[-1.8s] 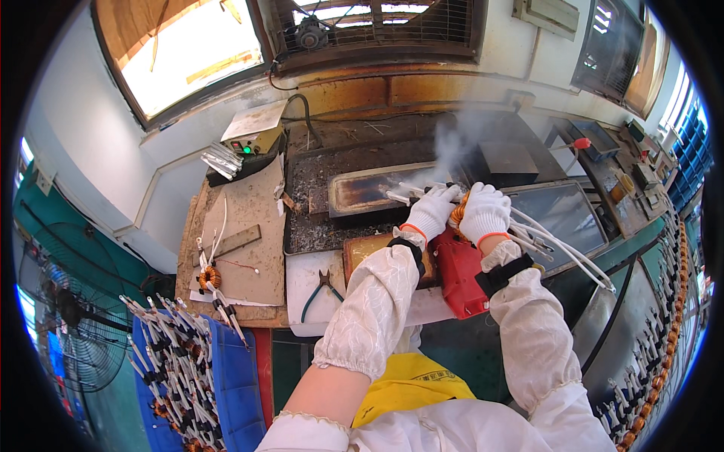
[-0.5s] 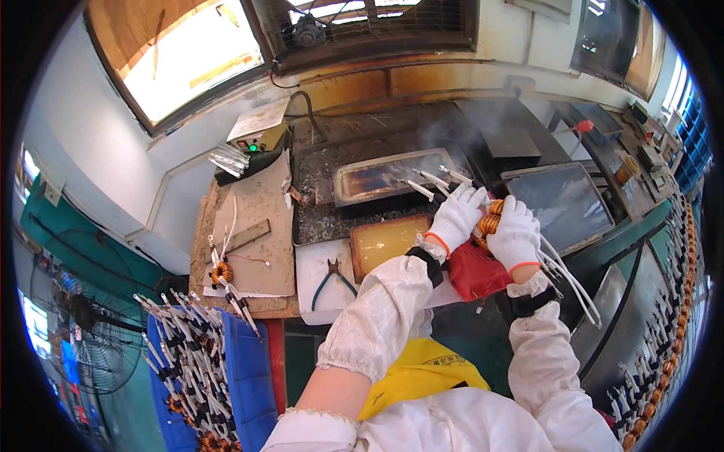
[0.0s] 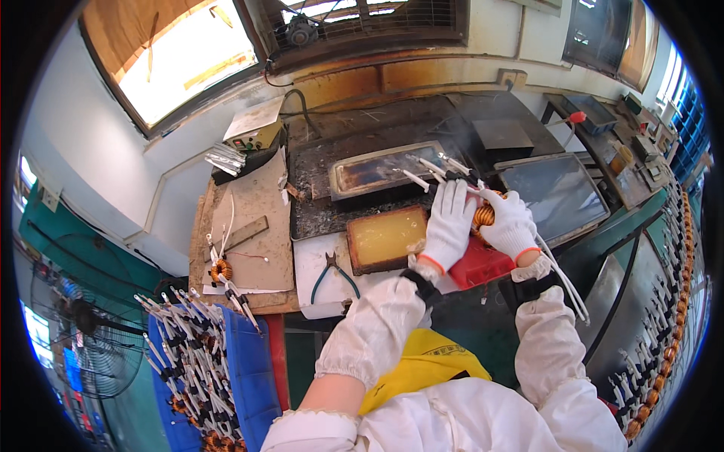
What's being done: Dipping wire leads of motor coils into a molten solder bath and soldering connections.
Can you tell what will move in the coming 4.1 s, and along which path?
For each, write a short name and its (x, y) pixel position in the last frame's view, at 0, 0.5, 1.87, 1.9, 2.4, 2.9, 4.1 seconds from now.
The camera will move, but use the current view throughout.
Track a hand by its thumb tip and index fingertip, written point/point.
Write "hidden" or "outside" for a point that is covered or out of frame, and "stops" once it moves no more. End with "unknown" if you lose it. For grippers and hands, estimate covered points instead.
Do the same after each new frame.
copper toroidal coil with white leads: (494, 208) (505, 219) (512, 216) stops
copper toroidal coil with white leads: (482, 218) (492, 225) (497, 222) (497, 222) (494, 223) stops
left hand: (468, 221)/(472, 199) (485, 287)/(484, 273) (502, 218)/(490, 202) (502, 218)/(490, 202) (492, 209)/(484, 190) (507, 206)/(504, 178) (492, 220)/(488, 191)
right hand: (486, 228)/(486, 195) (497, 231)/(509, 199) (487, 222)/(504, 203) stops

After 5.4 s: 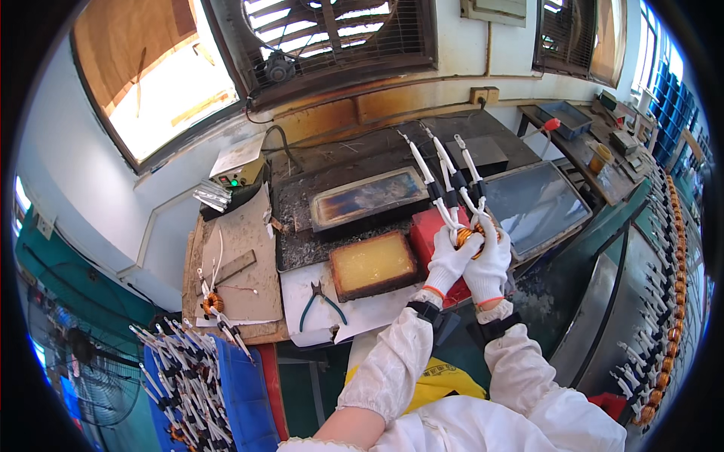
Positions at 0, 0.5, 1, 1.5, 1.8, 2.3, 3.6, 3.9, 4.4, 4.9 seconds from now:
copper toroidal coil with white leads: (483, 229) (483, 230) (485, 233) (484, 233) (483, 232) (479, 235) (482, 233) (481, 234) (482, 237) (518, 232)
copper toroidal coil with white leads: (465, 238) (465, 239) (464, 241) (460, 242) (454, 244) (447, 251) (459, 245) stops
left hand: (475, 237)/(457, 230) (477, 238)/(459, 230) (474, 239)/(456, 231) (465, 238)/(452, 229) (463, 243)/(450, 231) (451, 248)/(443, 234) (463, 239)/(453, 228) (462, 238)/(453, 227) (461, 237)/(452, 228) (468, 238)/(457, 230)
right hand: (470, 241)/(484, 218) (469, 242)/(483, 220) (467, 243)/(481, 222) (465, 244)/(480, 221) (461, 249)/(478, 224) (456, 259)/(473, 226) (484, 252)/(488, 219) (483, 252)/(484, 214) (483, 252)/(481, 225) (521, 238)/(526, 217)

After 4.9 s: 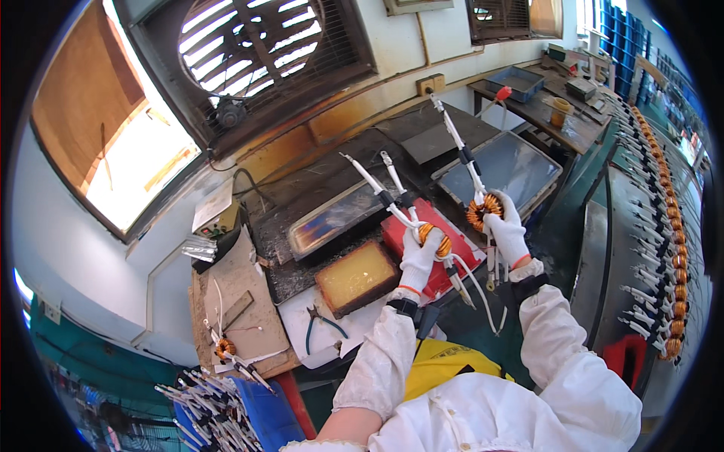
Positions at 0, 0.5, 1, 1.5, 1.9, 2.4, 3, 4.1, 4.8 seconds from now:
copper toroidal coil with white leads: (485, 211) (541, 222) (557, 247) (564, 264) (559, 276) (548, 285) (541, 284) (569, 309) (561, 296)
right hand: (489, 216)/(490, 194) (551, 227)/(541, 205) (563, 250)/(555, 230) (566, 266)/(568, 249) (557, 283)/(565, 264) (547, 290)/(554, 272) (547, 287)/(545, 268) (570, 310)/(569, 297) (566, 297)/(557, 274)

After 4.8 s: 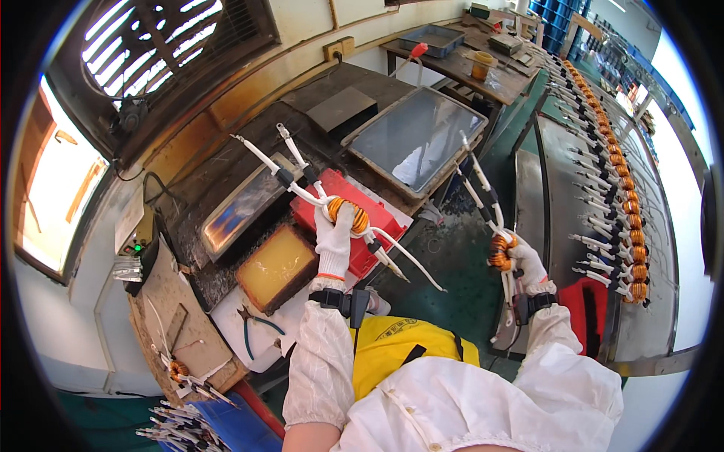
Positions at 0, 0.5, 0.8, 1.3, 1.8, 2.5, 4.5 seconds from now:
copper toroidal coil with white leads: (503, 251) (474, 213) (464, 208) (473, 186) (593, 126) (656, 296) (622, 244)
left hand: (344, 207)/(332, 199) (351, 208)/(338, 200) (352, 207)/(338, 199) (353, 206)/(340, 199) (333, 204)/(329, 197) (327, 201)/(325, 192) (353, 205)/(339, 200)
right hand: (509, 252)/(495, 229) (481, 213)/(479, 194) (471, 207)/(469, 190) (483, 187)/(480, 166) (571, 120)/(566, 93) (655, 294)/(659, 282) (639, 266)/(650, 262)

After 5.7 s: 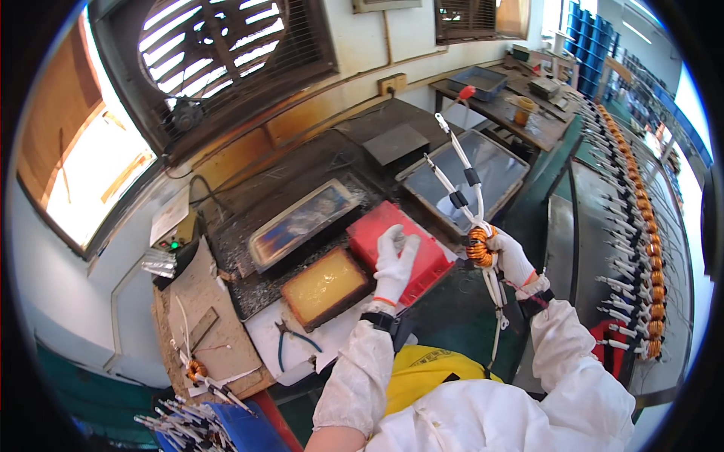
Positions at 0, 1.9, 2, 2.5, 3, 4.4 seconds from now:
copper toroidal coil with white leads: (482, 245) (579, 168) (604, 180) (679, 316) (649, 361) (647, 363)
left hand: (412, 239)/(397, 228) (405, 239)/(396, 229) (404, 239)/(395, 228) (398, 238)/(392, 226) stops
right hand: (487, 243)/(475, 227) (584, 168)/(583, 154) (612, 176)/(609, 163) (679, 307)/(682, 302) (653, 354)/(657, 347) (640, 350)/(659, 362)

